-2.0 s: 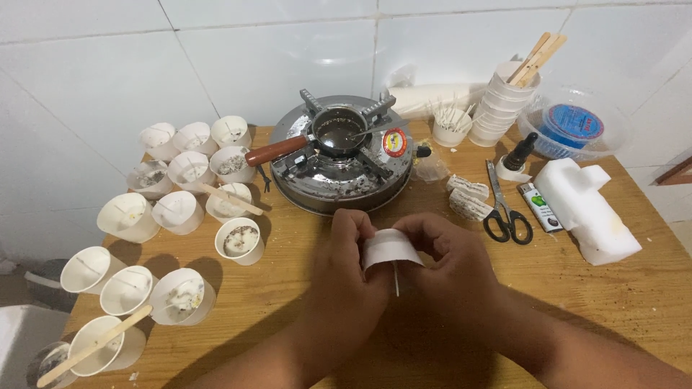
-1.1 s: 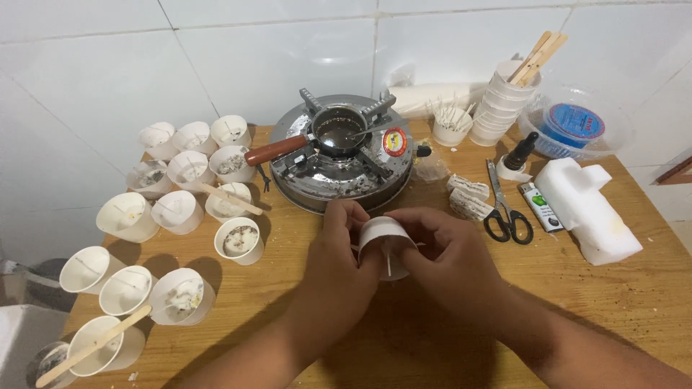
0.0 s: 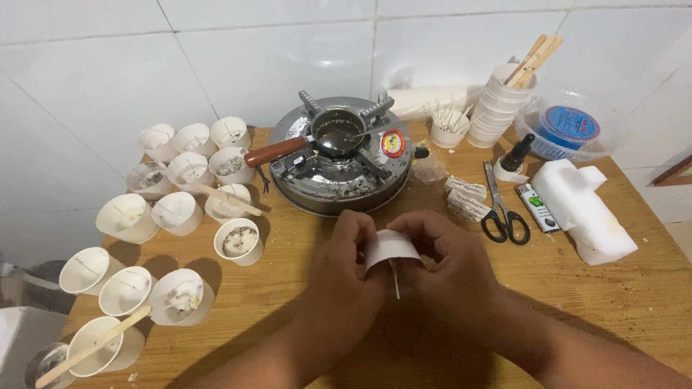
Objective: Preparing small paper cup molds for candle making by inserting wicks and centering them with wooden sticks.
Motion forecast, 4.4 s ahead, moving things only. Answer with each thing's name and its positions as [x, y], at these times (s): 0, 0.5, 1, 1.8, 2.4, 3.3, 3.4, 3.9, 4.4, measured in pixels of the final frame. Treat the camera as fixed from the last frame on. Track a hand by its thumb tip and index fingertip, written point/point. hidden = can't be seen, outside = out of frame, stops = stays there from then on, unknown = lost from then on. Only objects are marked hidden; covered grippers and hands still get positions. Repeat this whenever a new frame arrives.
white paper cup with wick: [391, 254] [388, 248] [388, 250] [394, 254] [390, 261] [390, 250] [391, 252] [392, 254] [401, 272]
left hand: [382, 266]/[373, 248] [378, 248]/[371, 227] [374, 263]/[378, 233] [385, 264]/[376, 237] [388, 274]/[373, 250] [376, 256]/[371, 235] [376, 262]/[370, 239] [380, 262]/[375, 241] [386, 257]/[390, 250]
right hand: [395, 263]/[392, 230] [397, 247]/[389, 220] [402, 256]/[386, 224] [389, 265]/[397, 232] [401, 270]/[384, 237] [398, 256]/[391, 226] [398, 257]/[393, 227] [396, 253]/[393, 232] [407, 252]/[399, 221]

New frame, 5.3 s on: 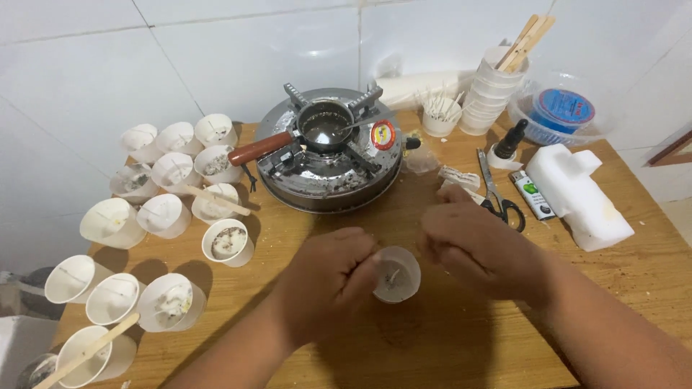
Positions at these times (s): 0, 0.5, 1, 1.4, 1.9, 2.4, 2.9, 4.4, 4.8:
left hand: [378, 254]/[356, 278] [362, 249]/[370, 270] [378, 243]/[388, 222] [394, 255]/[393, 230] [370, 232]/[392, 261] [373, 235]/[373, 218] [361, 230]/[350, 231] [339, 245]/[353, 257] [347, 231]/[358, 238]
right hand: [438, 237]/[435, 256] [434, 231]/[433, 249] [410, 234]/[398, 221] [394, 261]/[388, 251] [424, 221]/[421, 261] [432, 211]/[408, 194] [461, 189]/[430, 189] [566, 22]/[576, 14] [533, 19]/[552, 18]

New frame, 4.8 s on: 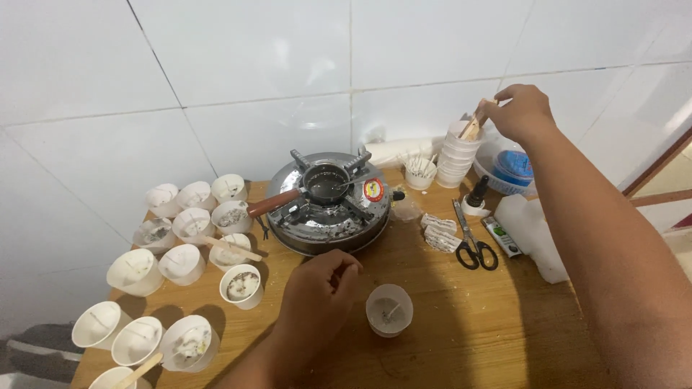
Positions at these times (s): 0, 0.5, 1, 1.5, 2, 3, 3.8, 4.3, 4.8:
wooden craft stick with hole: [476, 121] [485, 108] [438, 186] [401, 287] [397, 316] [401, 312] [404, 305] [390, 314] [389, 316]
left hand: [349, 270]/[357, 276] [355, 270]/[359, 277] [361, 276]/[372, 277] [394, 313]/[401, 293] [370, 287]/[363, 303] [391, 316]/[365, 331] [405, 314]/[411, 300] [392, 318]/[410, 306] [393, 320]/[398, 312]
right hand: [482, 101]/[497, 100] [493, 90]/[499, 85] [475, 178]/[486, 182] [424, 270]/[419, 271] [417, 293]/[415, 294] [420, 298]/[421, 302] [430, 288]/[438, 294] [414, 295]/[423, 301] [412, 296]/[421, 301]

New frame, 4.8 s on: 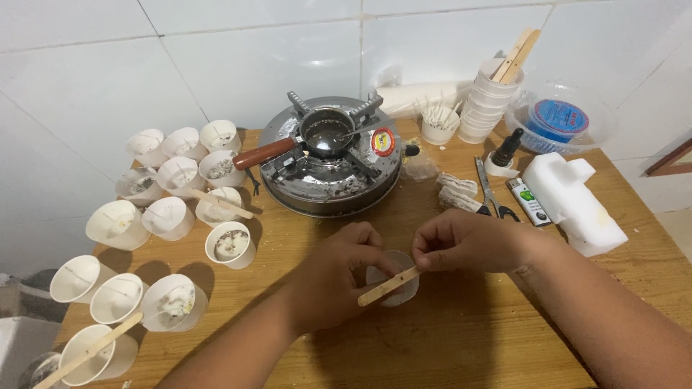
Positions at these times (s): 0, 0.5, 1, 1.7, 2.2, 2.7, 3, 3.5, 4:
left hand: [393, 292]/[399, 284] [393, 293]/[406, 280] [381, 320]/[385, 256] [380, 318]/[379, 254] [386, 326]/[384, 251] [268, 171]/[255, 157] [274, 158]/[259, 136] [279, 155]/[270, 157] [275, 144]/[254, 162]
right hand: [417, 266]/[427, 272] [415, 263]/[426, 271] [418, 258]/[421, 263] [414, 263]/[417, 261] [418, 301]/[395, 248] [420, 305]/[385, 239] [421, 308]/[390, 229] [407, 314]/[387, 260] [417, 306]/[386, 263]

